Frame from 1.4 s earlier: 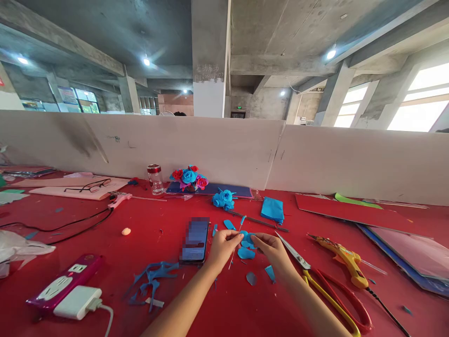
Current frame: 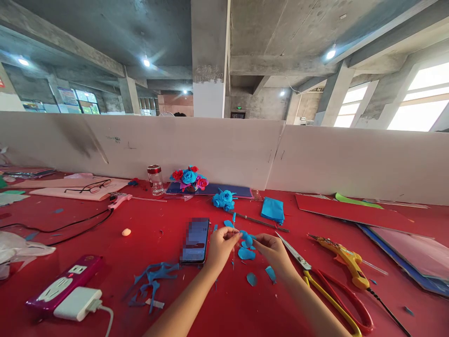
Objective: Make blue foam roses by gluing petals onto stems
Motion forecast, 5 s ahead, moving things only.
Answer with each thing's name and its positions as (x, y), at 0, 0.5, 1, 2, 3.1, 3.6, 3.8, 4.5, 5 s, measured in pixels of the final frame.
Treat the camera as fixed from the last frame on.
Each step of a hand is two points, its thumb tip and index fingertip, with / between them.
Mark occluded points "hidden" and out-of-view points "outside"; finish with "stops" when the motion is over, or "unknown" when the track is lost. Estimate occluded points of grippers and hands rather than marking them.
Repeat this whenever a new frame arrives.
thin stem with blue foam petal bud: (234, 227) (233, 227) (232, 228) (250, 233) stops
left hand: (242, 232)/(241, 236) (245, 233)/(246, 238) (246, 235)/(246, 245) (255, 247)/(256, 256) (254, 250)/(255, 260) (253, 252)/(255, 260) (254, 251)/(257, 260) stops
right hand: (250, 238)/(250, 245) (251, 238)/(250, 240) (250, 236)/(249, 243) (260, 230)/(254, 233) (259, 233)/(258, 238) (256, 234)/(253, 237) (256, 233)/(253, 237) (256, 234)/(254, 242) (257, 233)/(257, 239)

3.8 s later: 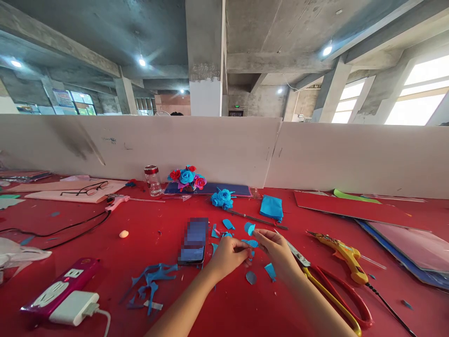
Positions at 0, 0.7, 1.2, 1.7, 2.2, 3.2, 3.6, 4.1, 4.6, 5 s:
thin stem with blue foam petal bud: (249, 232) (249, 232) (250, 231) (245, 228) (242, 225) (253, 231) (255, 231) (243, 223) (247, 224) (240, 225)
left hand: (252, 250)/(256, 258) (255, 250)/(258, 256) (255, 250)/(258, 259) (252, 244)/(253, 252) (248, 240)/(251, 247) (255, 252)/(258, 262) (256, 250)/(260, 261) (251, 236)/(255, 241) (249, 236)/(250, 232) (245, 234)/(235, 222)
right hand: (254, 232)/(251, 236) (254, 232)/(252, 240) (256, 232)/(255, 237) (265, 225)/(262, 226) (262, 227)/(260, 232) (259, 230)/(258, 234) (259, 230)/(260, 235) (251, 236)/(248, 238) (245, 244)/(244, 257) (245, 244)/(243, 253)

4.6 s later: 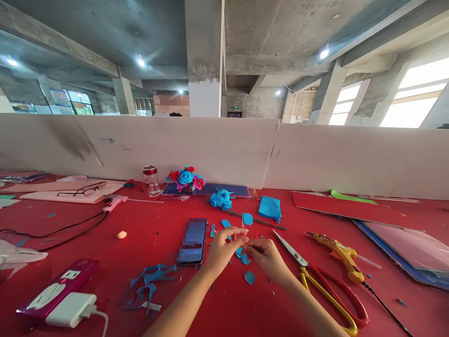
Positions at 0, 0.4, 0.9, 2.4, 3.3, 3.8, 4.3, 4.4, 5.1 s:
thin stem with blue foam petal bud: (246, 225) (239, 225) (234, 226) (233, 226) (241, 225) (247, 223) stops
left hand: (248, 236)/(249, 233) (244, 234)/(234, 222) (236, 225)/(237, 230) (236, 225)/(236, 230) (232, 223)/(233, 225) (245, 233)/(250, 236) (247, 235)/(251, 241) (247, 235)/(250, 242) (246, 234)/(249, 236)
right hand: (244, 244)/(243, 257) (243, 244)/(242, 253) (244, 245)/(241, 251) (245, 245)/(239, 247) (242, 242)/(245, 251) (245, 239)/(246, 250) (243, 242)/(244, 258) (242, 243)/(242, 258) (242, 244)/(240, 253)

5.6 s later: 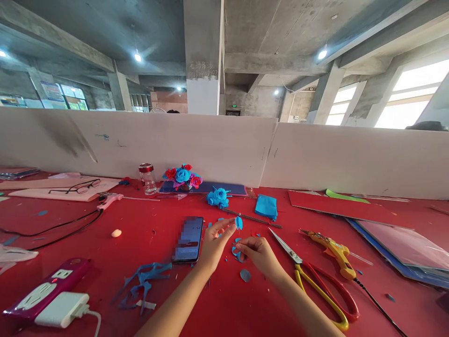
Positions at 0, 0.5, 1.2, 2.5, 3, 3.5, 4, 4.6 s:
left hand: (234, 225)/(237, 221) (237, 227)/(237, 229) (236, 227)/(237, 229) (234, 226)/(235, 228) (232, 228)/(232, 223) (232, 230)/(234, 230) (231, 231)/(237, 228) (231, 230)/(233, 228)

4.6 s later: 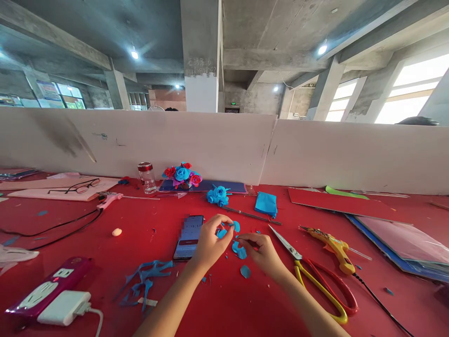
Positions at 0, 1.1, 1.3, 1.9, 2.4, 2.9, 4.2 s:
left hand: (231, 227)/(233, 226) (240, 233)/(236, 222) (241, 232)/(236, 222) (244, 233)/(239, 222) (237, 228)/(232, 220) (239, 230)/(237, 229) (240, 236)/(241, 237)
right hand: (241, 240)/(235, 245) (245, 234)/(243, 232) (244, 235)/(242, 234) (247, 232)/(245, 233) (240, 237)/(239, 241) stops

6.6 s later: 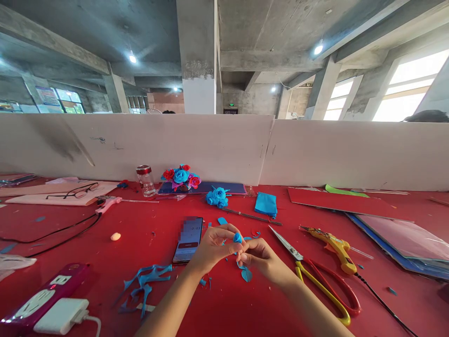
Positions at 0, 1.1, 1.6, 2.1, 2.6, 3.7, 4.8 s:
thin stem with blue foam petal bud: (238, 241) (239, 242) (238, 245) (240, 246) (236, 235) (236, 235) (235, 225)
left hand: (243, 245)/(244, 252) (244, 249)/(245, 250) (238, 246)/(244, 253) (241, 248)/(244, 252) (238, 236)/(241, 240) (237, 236)/(240, 243) (237, 227)/(238, 231)
right hand: (241, 256)/(239, 262) (243, 258)/(242, 263) (243, 262)/(243, 268) (243, 265)/(242, 272) (241, 252)/(237, 257) (239, 250)/(238, 256) unknown

